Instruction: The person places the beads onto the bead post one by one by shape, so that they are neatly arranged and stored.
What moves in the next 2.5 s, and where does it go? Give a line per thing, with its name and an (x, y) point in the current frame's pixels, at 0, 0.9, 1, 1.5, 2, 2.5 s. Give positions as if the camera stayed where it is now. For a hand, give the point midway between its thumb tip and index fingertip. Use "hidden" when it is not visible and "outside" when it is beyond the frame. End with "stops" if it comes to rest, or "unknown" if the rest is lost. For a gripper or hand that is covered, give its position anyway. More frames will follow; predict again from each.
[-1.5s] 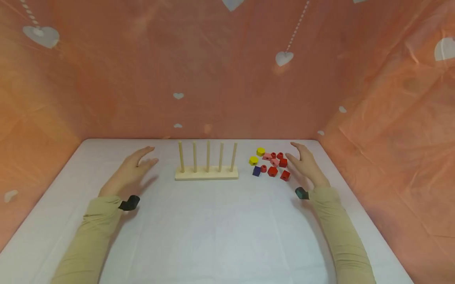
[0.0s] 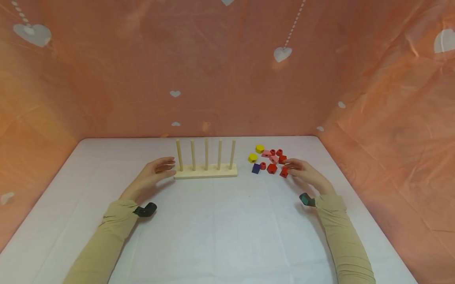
red cube bead: (284, 172) (282, 173) (282, 173) (277, 157) (239, 144) (196, 138)
right hand: (283, 167) (280, 173) (281, 173) (274, 157) (238, 143) (190, 137)

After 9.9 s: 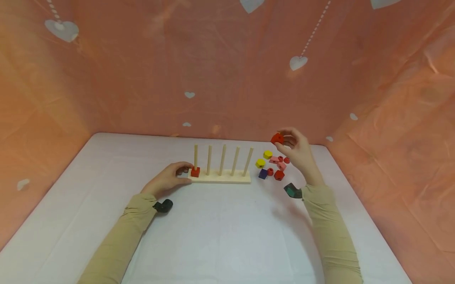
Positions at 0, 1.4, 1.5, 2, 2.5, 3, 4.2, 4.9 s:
red cube bead: (277, 139) (196, 142) (196, 142) (196, 145) (195, 156) (195, 166) stops
right hand: (274, 138) (193, 140) (192, 140) (193, 144) (195, 153) (196, 165) (217, 169) (263, 159)

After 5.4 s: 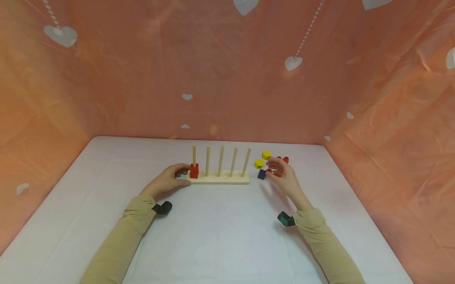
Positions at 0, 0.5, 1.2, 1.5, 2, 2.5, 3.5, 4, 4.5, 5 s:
purple cube bead: (262, 174) (262, 174) (262, 174) (264, 170) (266, 166) (264, 168) (263, 148) (244, 141) (221, 140) (200, 144)
right hand: (265, 166) (261, 172) (260, 173) (262, 170) (264, 166) (263, 167) (259, 148) (240, 140) (217, 140) (196, 144)

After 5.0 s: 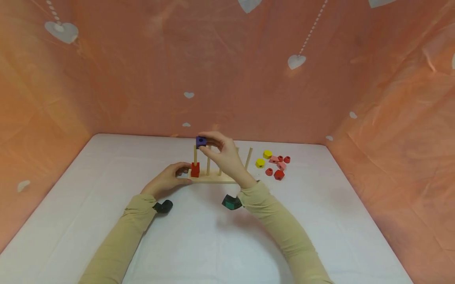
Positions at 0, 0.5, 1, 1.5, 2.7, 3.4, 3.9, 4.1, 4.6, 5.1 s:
purple cube bead: (201, 142) (196, 143) (194, 141) (194, 152) (195, 163) stops
right hand: (197, 142) (191, 142) (189, 140) (192, 149) (199, 164) (223, 174) (253, 174) (264, 170) (277, 169) (278, 172)

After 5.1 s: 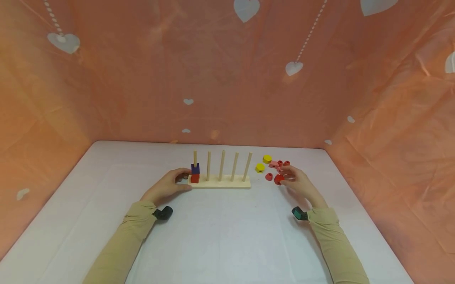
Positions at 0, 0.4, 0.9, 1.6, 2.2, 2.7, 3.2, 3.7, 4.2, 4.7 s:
red hexagonal bead: (279, 179) (279, 180) (279, 180) (278, 181) (266, 153) (245, 139) (217, 144) (209, 147) (210, 151) (210, 157)
right hand: (278, 176) (277, 177) (276, 179) (274, 179) (263, 153) (242, 140) (215, 143) (206, 147) (206, 150) (208, 155)

